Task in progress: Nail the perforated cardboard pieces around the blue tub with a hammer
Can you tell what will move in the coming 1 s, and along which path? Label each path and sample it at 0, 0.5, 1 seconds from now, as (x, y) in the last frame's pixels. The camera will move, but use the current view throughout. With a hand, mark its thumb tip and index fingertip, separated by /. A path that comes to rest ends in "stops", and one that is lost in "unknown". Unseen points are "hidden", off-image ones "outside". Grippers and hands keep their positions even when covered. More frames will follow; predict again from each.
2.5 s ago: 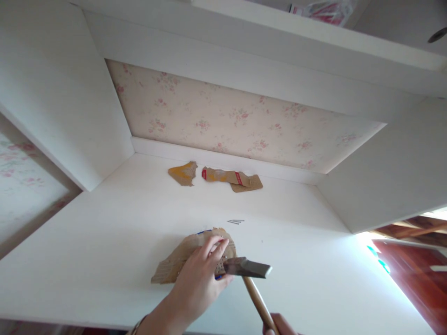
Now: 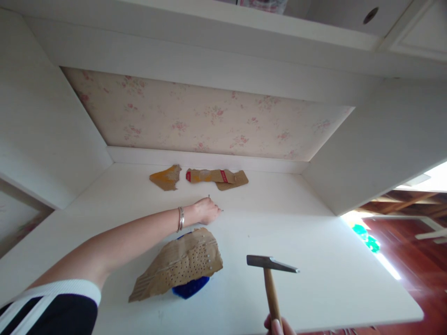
small metal nail: (210, 197) (204, 196) (171, 223)
left hand: (215, 214)/(216, 216) (204, 198)/(201, 205) (169, 224)/(169, 222)

